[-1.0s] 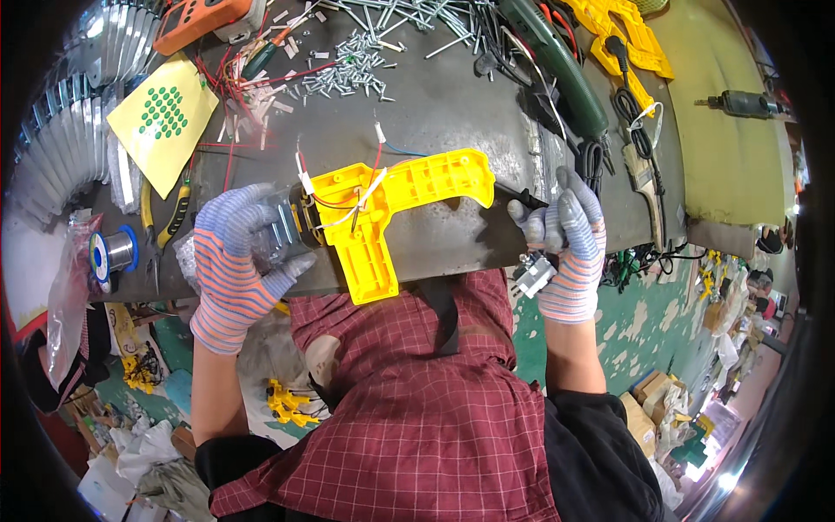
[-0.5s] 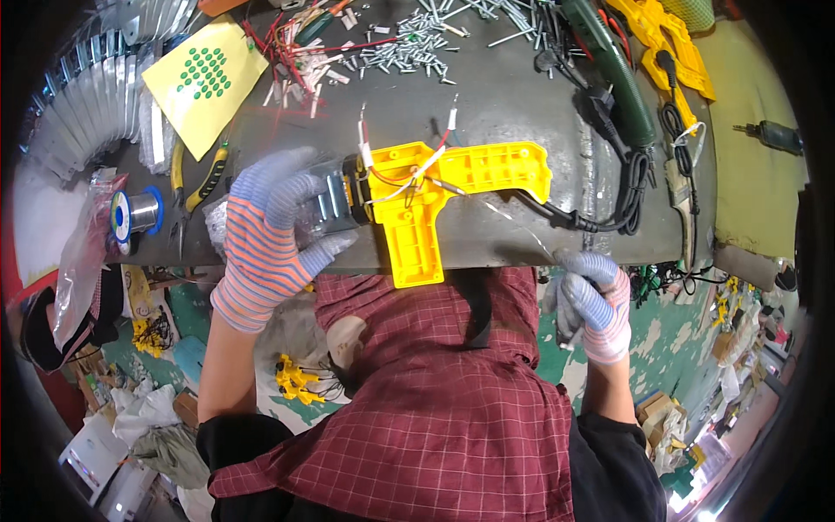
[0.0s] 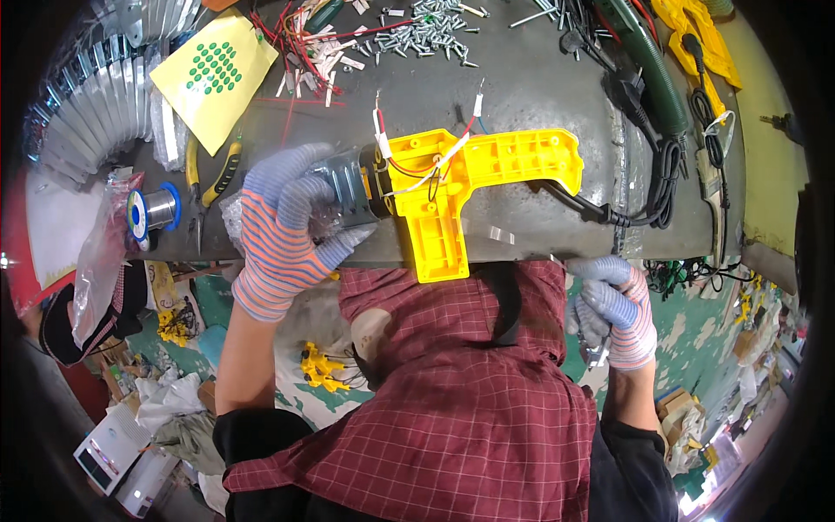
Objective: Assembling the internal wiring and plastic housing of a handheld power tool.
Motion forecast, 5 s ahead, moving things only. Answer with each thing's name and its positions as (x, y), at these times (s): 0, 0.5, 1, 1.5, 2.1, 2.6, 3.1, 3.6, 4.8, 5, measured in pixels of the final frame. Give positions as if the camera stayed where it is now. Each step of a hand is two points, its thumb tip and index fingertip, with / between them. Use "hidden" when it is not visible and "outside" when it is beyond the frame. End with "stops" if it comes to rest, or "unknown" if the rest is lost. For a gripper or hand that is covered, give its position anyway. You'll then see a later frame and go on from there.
yellow tool housing with wiring and metal blade: (431, 176) (430, 181) (430, 199) (424, 199) (432, 175) (437, 172) (443, 160) (443, 155) (436, 148) (438, 148)
small metal switch: (596, 350) (590, 331) (548, 335) hidden hidden hidden hidden (494, 312) (484, 227) (478, 225)
thin white wire: (519, 244) (496, 208) (465, 230) hidden hidden hidden hidden hidden hidden hidden
left hand: (360, 227)/(329, 183) (366, 228)/(311, 215) (363, 246)/(317, 223) (368, 240)/(324, 209) (379, 226)/(353, 193) (399, 222)/(419, 205) (403, 200)/(415, 186) (402, 189)/(413, 169) stops
right hand: (593, 284)/(572, 270) (576, 248)/(551, 232) (524, 262)/(502, 243) (468, 246)/(446, 212) (456, 235)/(443, 204) (470, 241)/(446, 193) (458, 242)/(445, 198) (462, 334)/(465, 260) (485, 254)/(475, 199) (476, 257)/(447, 234)

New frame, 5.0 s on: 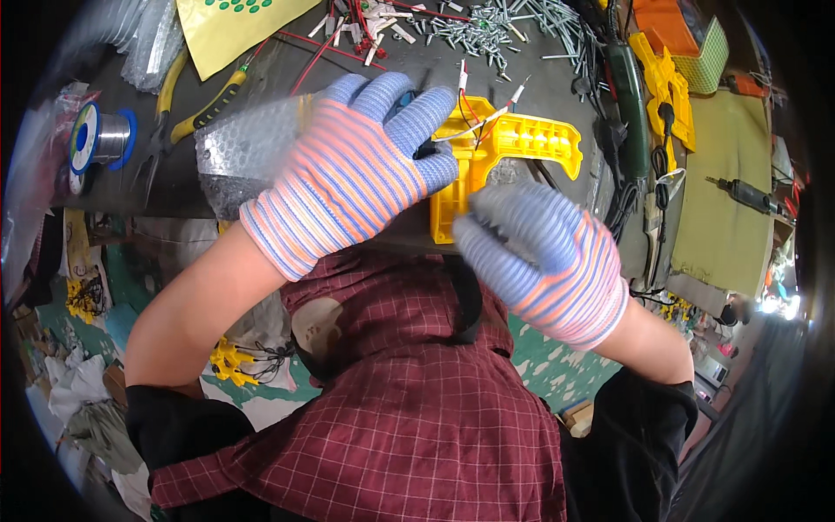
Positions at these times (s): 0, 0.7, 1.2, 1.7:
small metal switch: (487, 218) (463, 210) (450, 207) (439, 212)
right hand: (489, 246)/(473, 220) (475, 246)/(471, 213) (443, 237)/(457, 200) (587, 102)/(590, 85)

